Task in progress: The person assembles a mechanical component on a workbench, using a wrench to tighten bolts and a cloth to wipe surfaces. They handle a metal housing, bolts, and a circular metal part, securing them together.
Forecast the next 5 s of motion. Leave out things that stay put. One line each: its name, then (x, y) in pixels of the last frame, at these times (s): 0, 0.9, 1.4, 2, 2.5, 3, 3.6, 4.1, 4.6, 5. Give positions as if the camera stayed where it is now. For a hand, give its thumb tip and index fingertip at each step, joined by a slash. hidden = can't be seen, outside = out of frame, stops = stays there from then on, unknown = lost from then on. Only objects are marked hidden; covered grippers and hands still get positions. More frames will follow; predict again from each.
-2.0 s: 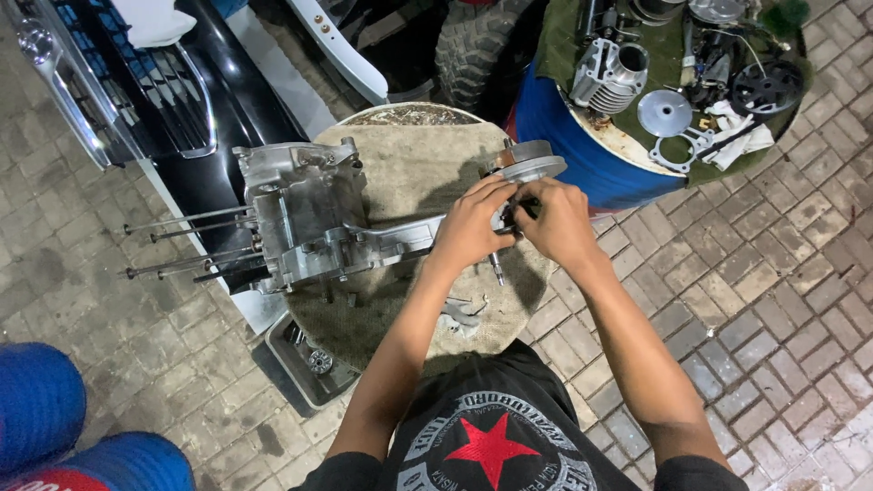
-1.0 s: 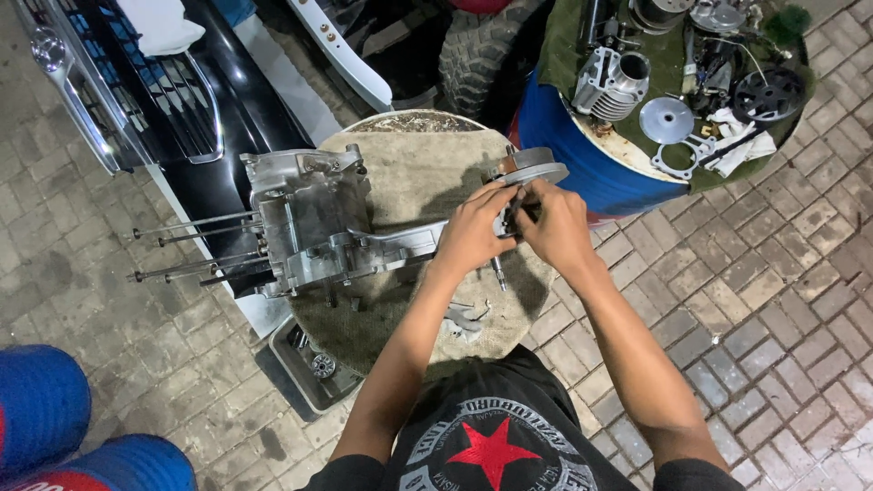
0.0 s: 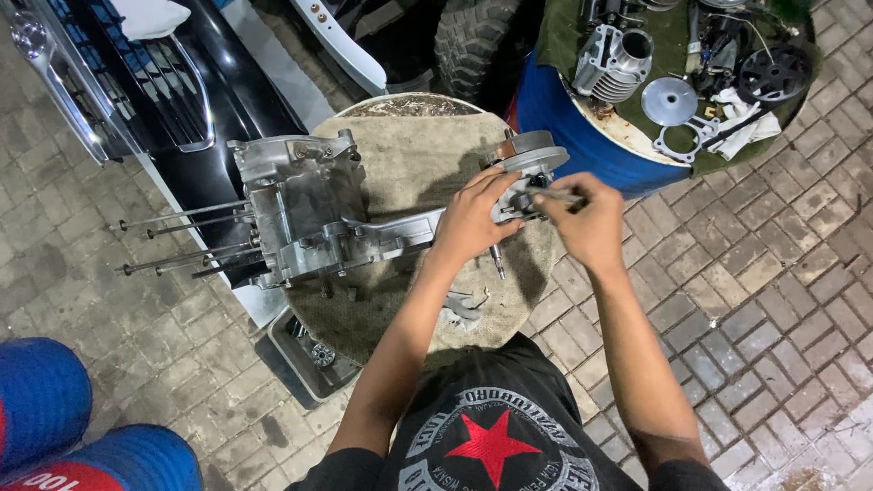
flat thin metal tool: (557, 195) (524, 187) (530, 194) (525, 188) (530, 193) (522, 191) (526, 191) (596, 193) (564, 195) (574, 209)
small tan cloth scrap: (557, 203) hidden hidden hidden hidden hidden hidden (574, 200) (548, 200) (565, 216)
right hand: (538, 199)/(552, 187) (516, 194)/(521, 186) (520, 198)/(523, 190) (513, 201)/(517, 189) (515, 201)/(521, 191) (516, 199)/(520, 189) (518, 199)/(522, 187) (577, 192)/(577, 189) (553, 194)/(554, 191) (555, 209)/(565, 198)

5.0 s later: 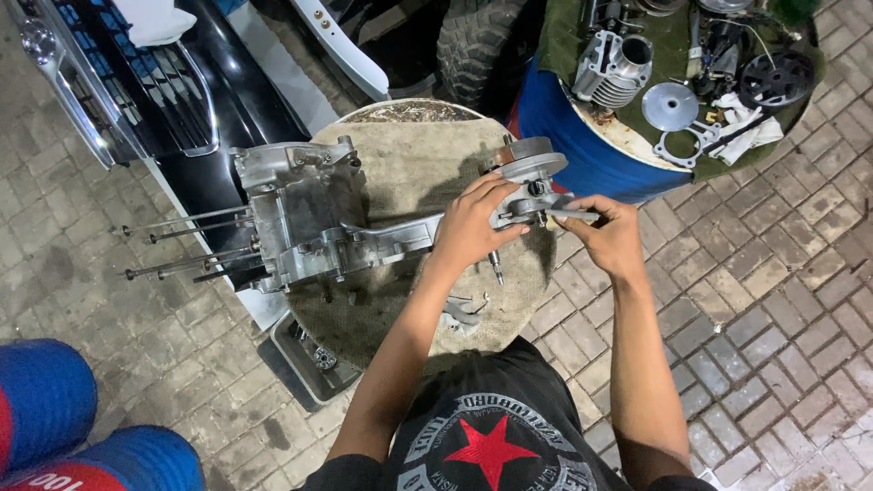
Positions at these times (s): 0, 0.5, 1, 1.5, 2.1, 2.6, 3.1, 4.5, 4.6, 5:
flat thin metal tool: (573, 214) (557, 210) (559, 211) (554, 211) (558, 212) (580, 206) (578, 220) (556, 223) stops
small tan cloth scrap: (563, 221) (571, 216) (538, 220) (531, 214) (539, 211) (560, 199) (560, 226) hidden hidden hidden
right hand: (553, 215)/(563, 203) (542, 212)/(548, 200) (544, 208)/(550, 202) (536, 206)/(555, 210) (533, 208)/(561, 220) (559, 201)/(583, 218) (574, 221)/(569, 218) (559, 212)/(562, 216) (560, 210)/(564, 214) (555, 217)/(562, 224)

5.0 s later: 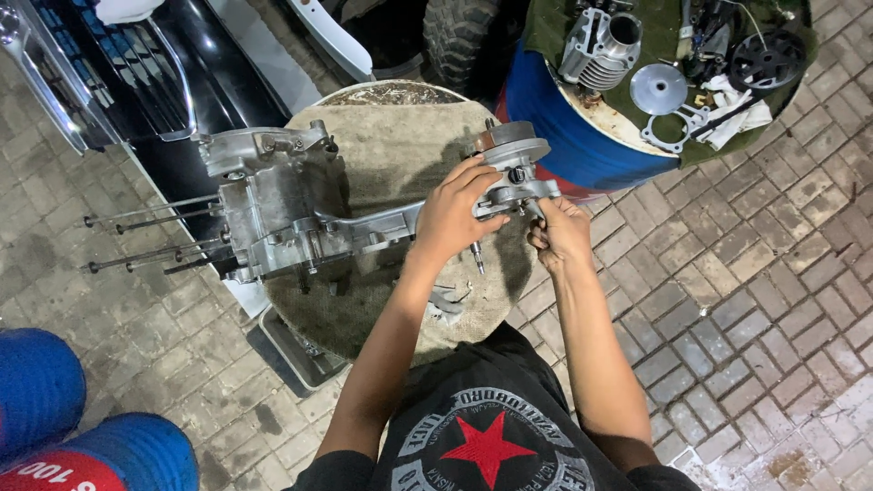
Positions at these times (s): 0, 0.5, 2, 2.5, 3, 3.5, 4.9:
flat thin metal tool: (536, 211) (535, 208) (530, 225) (570, 193) (568, 187) (567, 173) (563, 199)
small tan cloth scrap: hidden hidden (511, 220) (558, 190) hidden hidden hidden
right hand: (535, 205)/(542, 212) (536, 200)/(543, 212) (505, 217)/(521, 211) (556, 189)/(568, 188) (559, 191)/(573, 190) (559, 179)/(572, 173) (556, 187)/(571, 201)

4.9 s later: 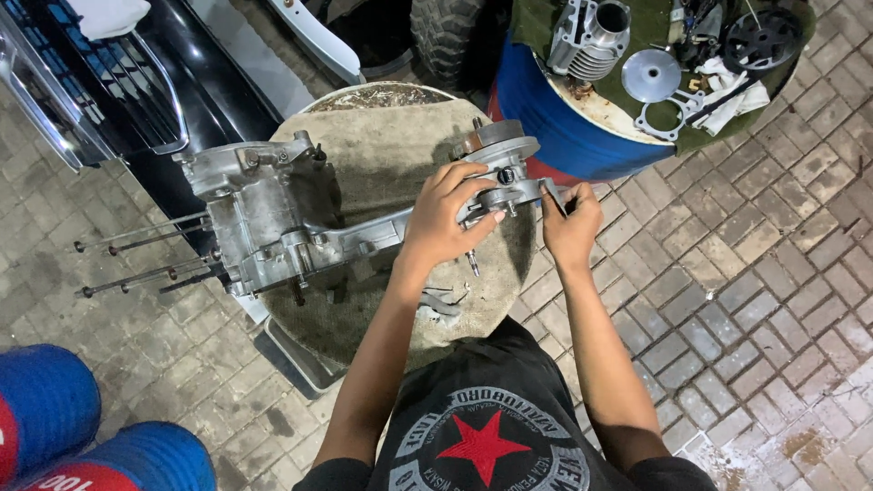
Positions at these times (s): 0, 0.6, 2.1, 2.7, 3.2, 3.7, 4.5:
flat thin metal tool: (555, 198) (560, 185) (557, 181) (555, 196) (562, 197) (564, 187) (554, 178)
right hand: (548, 185)/(564, 199) (554, 176)/(571, 187) (550, 168)/(565, 192) (542, 191)/(559, 210) (551, 188)/(571, 210) (549, 192)/(566, 193) (548, 186)/(560, 176)

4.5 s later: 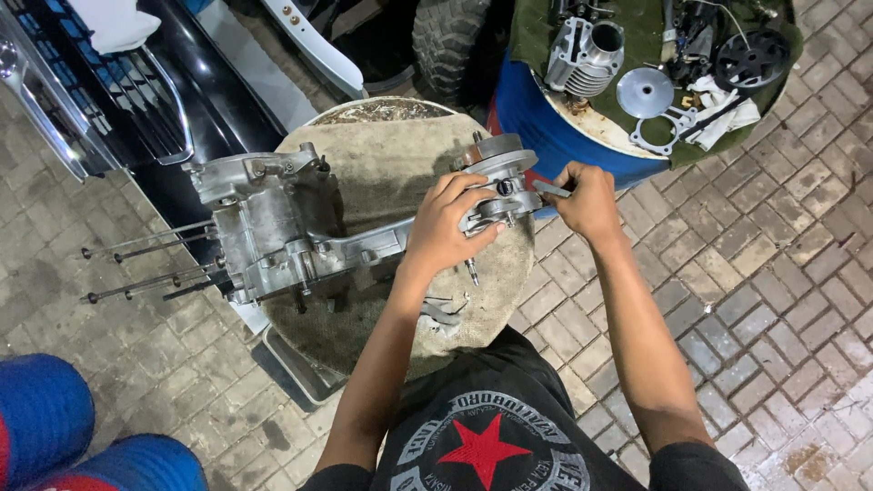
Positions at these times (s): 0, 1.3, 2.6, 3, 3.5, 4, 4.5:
flat thin metal tool: (551, 188) (554, 181) (561, 195) (559, 198) (569, 208) (563, 182) (563, 177)
right hand: (546, 196)/(557, 187) (544, 187)/(556, 181) (545, 192)/(565, 202) (542, 196)/(562, 204) (556, 205)/(573, 213) (544, 195)/(569, 191) (553, 195)/(571, 186)

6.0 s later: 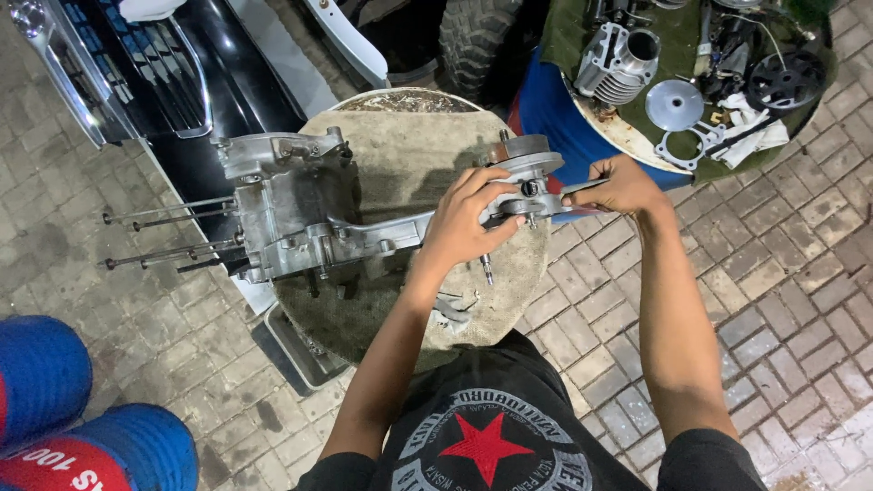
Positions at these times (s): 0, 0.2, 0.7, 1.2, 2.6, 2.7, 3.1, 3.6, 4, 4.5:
flat thin metal tool: (584, 185) (589, 184) (587, 185) (582, 188) hidden hidden hidden hidden (548, 225) (544, 229)
small tan cloth scrap: hidden hidden hidden hidden (570, 233) (573, 227) (564, 224) (546, 220) (540, 225) (535, 230)
left hand: (516, 221)/(515, 195) (517, 221)/(515, 194) (516, 221)/(515, 195) (517, 220)/(514, 194) (490, 199)/(499, 192) (491, 201)/(499, 194) stops
right hand: (570, 201)/(592, 195) (576, 197)/(597, 194) (574, 199)/(598, 194) (570, 203)/(594, 193) (556, 236)/(550, 235) (562, 225)/(556, 230) (547, 228)/(549, 230) (533, 223)/(539, 225) (537, 221)/(541, 225) (529, 224)/(532, 230)

